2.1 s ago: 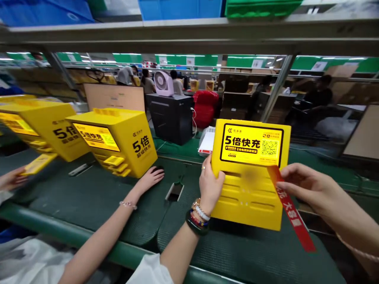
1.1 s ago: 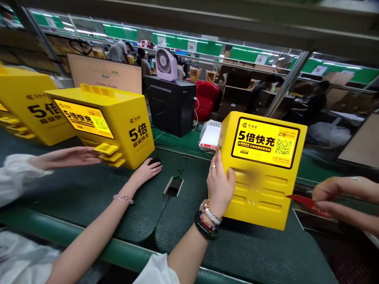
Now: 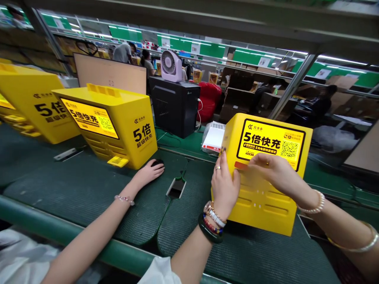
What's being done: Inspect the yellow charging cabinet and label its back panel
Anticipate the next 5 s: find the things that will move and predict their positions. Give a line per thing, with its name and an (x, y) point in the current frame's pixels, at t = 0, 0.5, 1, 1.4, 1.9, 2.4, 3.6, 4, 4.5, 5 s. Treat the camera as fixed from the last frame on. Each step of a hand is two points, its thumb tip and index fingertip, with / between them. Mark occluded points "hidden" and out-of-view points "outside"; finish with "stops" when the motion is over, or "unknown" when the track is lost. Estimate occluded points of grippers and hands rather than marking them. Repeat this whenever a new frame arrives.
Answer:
red sticker strip: (244, 167) (244, 166) (244, 166) (244, 166) (245, 167) (258, 169) (266, 167) stops
left hand: (234, 170)/(224, 151) (234, 170)/(223, 151) (234, 170)/(224, 151) (234, 170)/(224, 152) (234, 171)/(237, 162) (234, 169)/(240, 163) (235, 167)/(240, 161) stops
right hand: (248, 164)/(251, 171) (248, 165)/(251, 171) (248, 165)/(250, 170) (248, 164)/(250, 169) (248, 164)/(250, 169) (263, 173)/(261, 163) (294, 172)/(292, 163) (294, 171)/(293, 163) stops

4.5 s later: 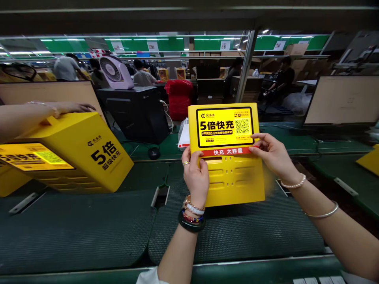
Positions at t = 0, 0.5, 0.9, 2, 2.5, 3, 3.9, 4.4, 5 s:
yellow charging cabinet: (226, 155) (226, 154) (226, 154) (226, 156) (228, 161) (227, 160) (225, 159) (227, 163) (224, 166)
red sticker strip: (227, 151) (227, 150) (227, 149) (227, 149) (229, 157) (228, 156) (225, 153) (229, 158) (227, 159)
left hand: (200, 160)/(203, 153) (201, 160)/(204, 153) (200, 159)/(203, 152) (199, 158)/(202, 153) (201, 167)/(204, 162) (200, 166)/(203, 159) (199, 165)/(203, 156) (201, 168)/(204, 158) (200, 169)/(204, 159)
right hand: (249, 148)/(251, 138) (251, 148)/(250, 139) (250, 146)/(253, 134) (267, 157)/(263, 149) (263, 164)/(259, 153) (253, 161)/(256, 151) (254, 157)/(253, 147) (253, 156)/(255, 154) (254, 158)/(256, 159)

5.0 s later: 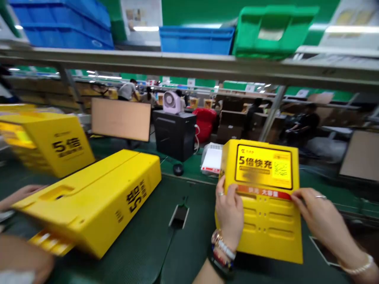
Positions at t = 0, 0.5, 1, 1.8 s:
yellow charging cabinet: (261, 199) (261, 194) (263, 194) (263, 191)
right hand: (293, 198)/(294, 200) (298, 196)/(297, 199) (291, 193)/(297, 192) (293, 191)/(297, 188)

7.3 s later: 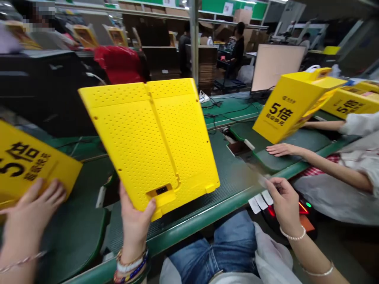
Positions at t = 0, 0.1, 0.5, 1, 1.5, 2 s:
yellow charging cabinet: (155, 146) (163, 147) (167, 146) stops
small white label: (262, 181) (233, 181) (193, 176) stops
left hand: (158, 194)/(125, 178) (156, 194)/(125, 178) (151, 192)/(125, 171) stops
right hand: (263, 183)/(265, 184) (239, 183)/(240, 181) (195, 177)/(197, 170) (196, 177)/(199, 173) stops

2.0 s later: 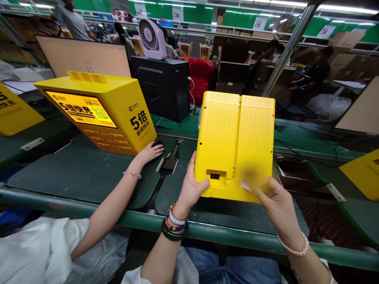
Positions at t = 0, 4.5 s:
right hand: (251, 186)/(254, 188) (272, 194)/(260, 189)

